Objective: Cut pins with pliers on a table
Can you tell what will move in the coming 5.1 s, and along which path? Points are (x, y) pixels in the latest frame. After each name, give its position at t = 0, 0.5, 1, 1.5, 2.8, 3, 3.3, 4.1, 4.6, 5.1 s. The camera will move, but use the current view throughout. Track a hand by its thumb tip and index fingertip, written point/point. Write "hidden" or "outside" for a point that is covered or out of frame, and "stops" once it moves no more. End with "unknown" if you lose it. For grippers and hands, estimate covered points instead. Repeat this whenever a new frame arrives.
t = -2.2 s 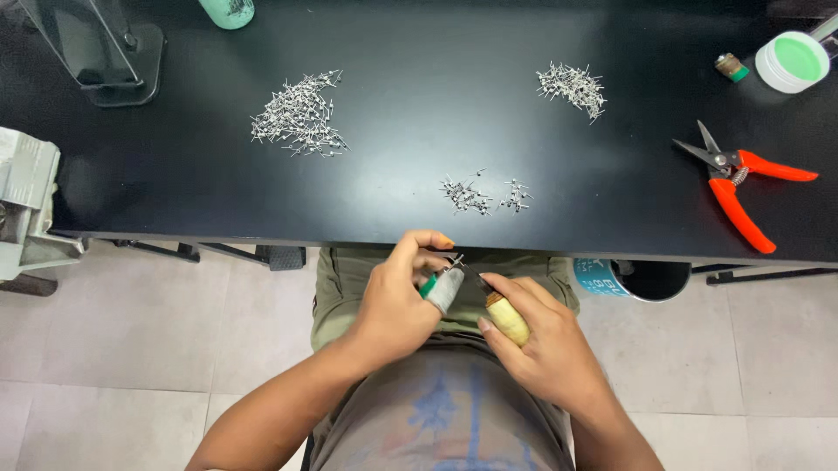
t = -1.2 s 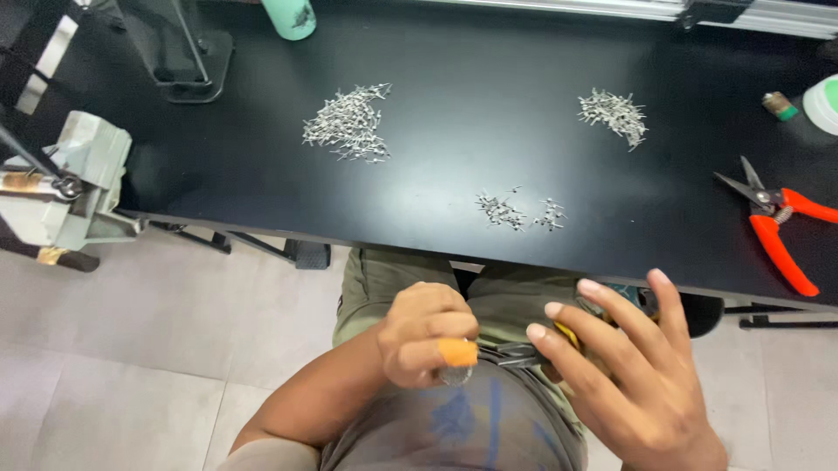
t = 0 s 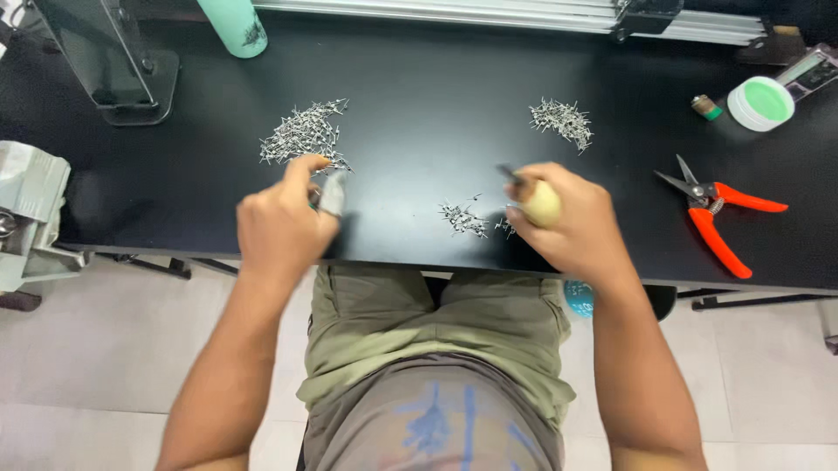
small knife with pale yellow handle: (533, 196) (513, 172) (558, 293) (509, 313) (489, 327) (487, 328) (488, 329) (489, 328) (490, 333) (497, 328)
left hand: (335, 180)/(323, 165) (374, 228)/(373, 189) (483, 311)/(503, 303) (459, 285)/(467, 265) (420, 294)/(456, 271) (450, 289)/(462, 279) (450, 284)/(461, 275) (419, 301)/(457, 272) (442, 290)/(460, 274) (436, 288)/(452, 273)
right hand: (504, 216)/(513, 180) (486, 188)/(494, 162) (504, 300)/(528, 274) (489, 326)/(501, 272) (474, 338)/(475, 292) (471, 338)/(473, 291) (471, 339)/(474, 294) (472, 340)/(476, 293) (473, 345)/(475, 297) (479, 343)/(480, 294)

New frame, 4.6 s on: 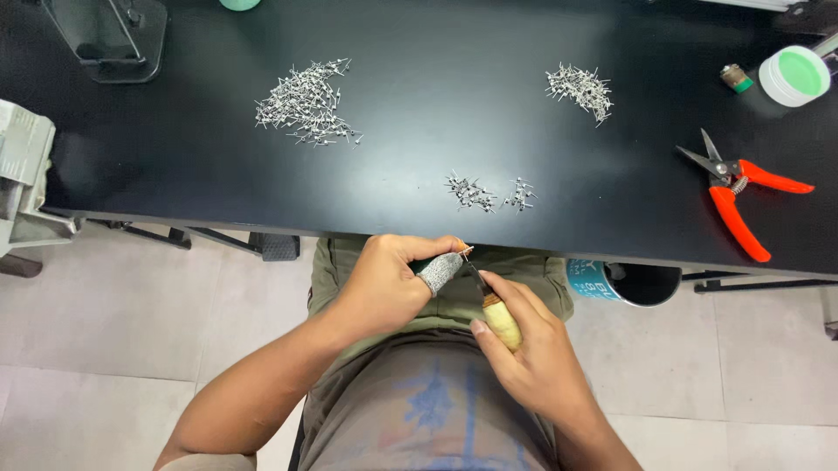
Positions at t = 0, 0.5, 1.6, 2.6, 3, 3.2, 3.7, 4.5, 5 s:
small knife with pale yellow handle: (496, 311) (504, 307) (492, 310) (506, 359) (596, 284) (604, 189) (531, 153) (569, 273) (506, 301)
small metal pin: (467, 251) (468, 249) (459, 255) (440, 355) hidden hidden hidden hidden hidden
left hand: (448, 267)/(467, 250) (441, 263)/(460, 248) (449, 273)/(454, 257) (436, 365)/(429, 362) (413, 271)/(396, 305) (355, 150)/(340, 132) (396, 181)/(393, 138) (472, 277)/(505, 270) (460, 260)/(471, 238)
right hand: (478, 323)/(482, 274) (484, 321)/(487, 271) (487, 321)/(484, 271) (513, 362)/(486, 339) (563, 266)/(587, 232) (560, 206)/(598, 160) (520, 179)/(522, 150) (512, 268)/(537, 251) (482, 313)/(493, 264)

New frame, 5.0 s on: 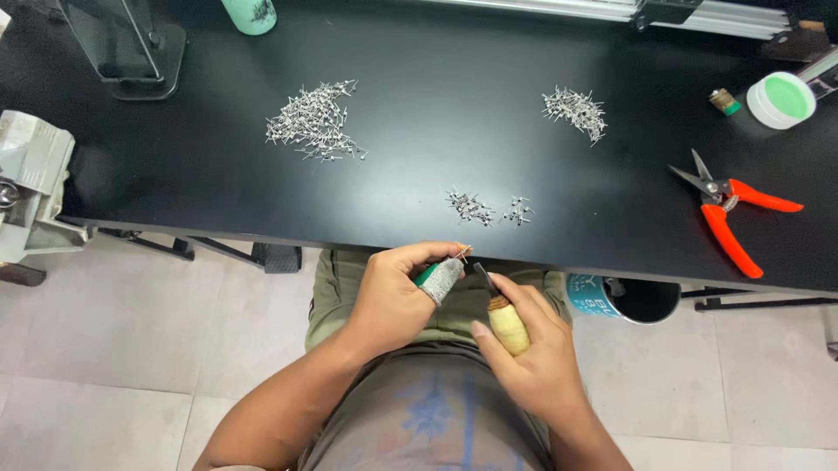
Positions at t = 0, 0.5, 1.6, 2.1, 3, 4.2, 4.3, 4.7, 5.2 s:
small metal pin: (463, 254) (468, 263) (463, 262) (467, 263) (462, 260) (465, 260) (466, 264) (469, 280) (469, 274)
left hand: (458, 272)/(468, 251) (462, 278)/(472, 259) (432, 277)/(459, 258) (420, 291)/(463, 259) (424, 293)/(457, 257) (461, 266)/(460, 265) (457, 261)/(453, 271) (441, 285)/(467, 274) (465, 290)/(476, 273)

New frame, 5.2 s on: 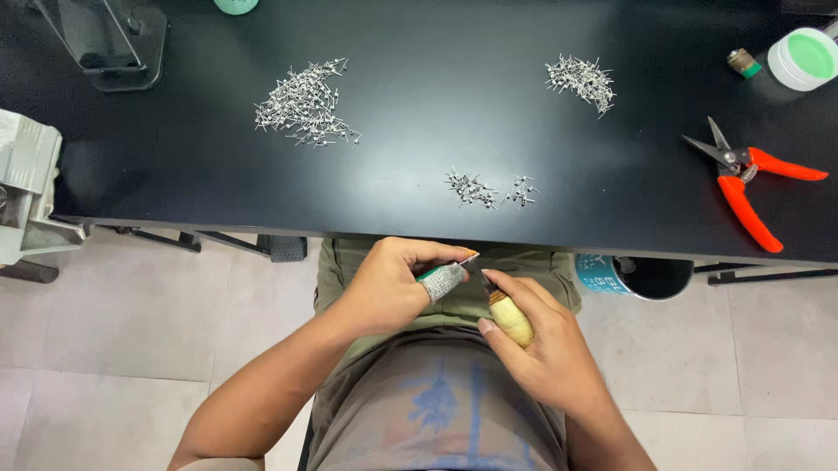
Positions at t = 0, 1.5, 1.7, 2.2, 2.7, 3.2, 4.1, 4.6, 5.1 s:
small knife with pale yellow handle: (503, 307) (509, 309) (508, 307) (502, 304) (529, 333) (504, 367) (588, 180) (555, 145) (575, 262)
small metal pin: (470, 259) (474, 253) (473, 253) (466, 247) (453, 297) (433, 375) hidden hidden hidden
left hand: (466, 276)/(477, 257) (431, 281)/(465, 263) (427, 283)/(465, 265) (466, 254)/(464, 256) (442, 355)/(441, 333) (422, 377)/(416, 382) (326, 145)/(309, 129) (385, 194)/(382, 158) (491, 286)/(514, 272)
right hand: (484, 322)/(485, 274) (488, 326)/(487, 276) (490, 321)/(489, 272) (490, 314)/(488, 267) (530, 336)/(512, 315) (498, 359)/(478, 353) (556, 199)/(569, 161) (528, 165)/(531, 124) (513, 272)/(541, 244)

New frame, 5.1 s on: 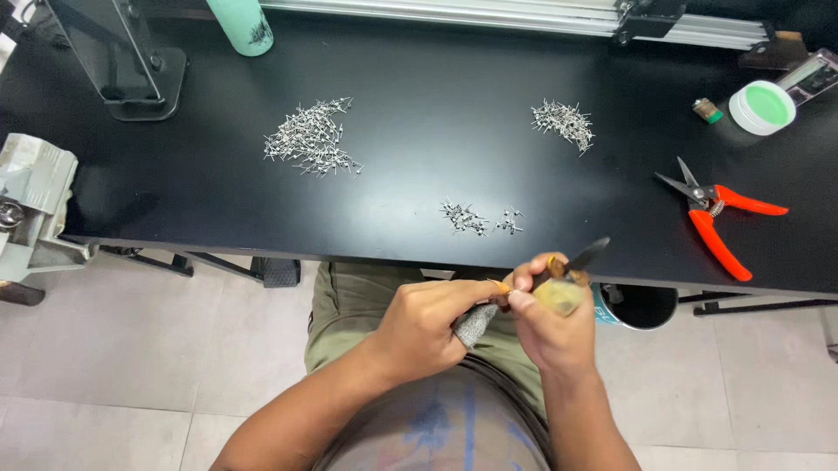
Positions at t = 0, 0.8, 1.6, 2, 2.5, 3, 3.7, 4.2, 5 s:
small knife with pale yellow handle: (564, 287) (495, 322) (492, 322) (491, 325) (489, 324) (493, 329) (488, 333) (486, 338) (499, 336)
left hand: (487, 306)/(508, 293) (459, 283)/(465, 267) (435, 276)/(459, 258) (431, 287)/(461, 268) (447, 285)/(465, 275) (448, 293)/(467, 276) (442, 293)/(466, 278) (434, 292)/(464, 279) (419, 307)/(459, 285)
right hand: (507, 295)/(533, 269) (472, 333)/(483, 289) (478, 335)/(484, 288) (477, 334)/(480, 290) (473, 333)/(479, 290) (474, 340)/(479, 295) (471, 344)/(474, 301) (470, 353)/(474, 308) (481, 351)/(483, 304)

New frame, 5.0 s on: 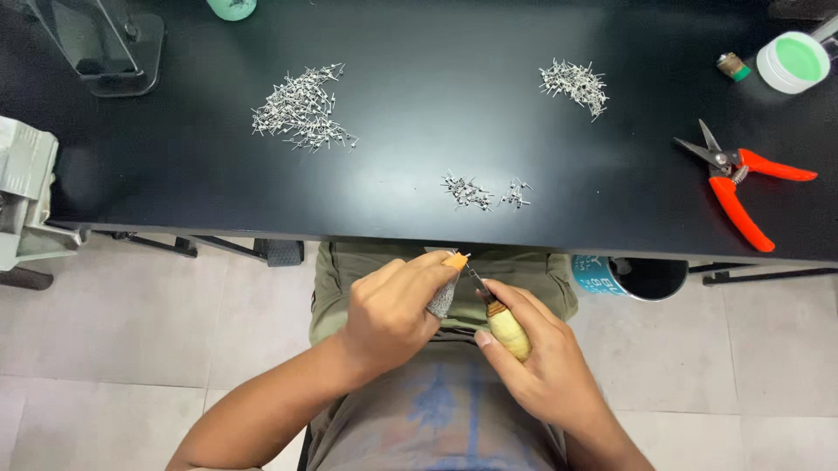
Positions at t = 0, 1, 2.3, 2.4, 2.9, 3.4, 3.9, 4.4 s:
small metal pin: (465, 256) (452, 268) (471, 259) (470, 257) (470, 260) (466, 249) (457, 260) (456, 255)
left hand: (414, 290)/(455, 267) (443, 262)/(455, 250) (456, 270)/(474, 268) (451, 274)/(476, 271) (457, 273)/(470, 260) (435, 275)/(459, 256) (457, 272)/(449, 250) (443, 275)/(451, 258)

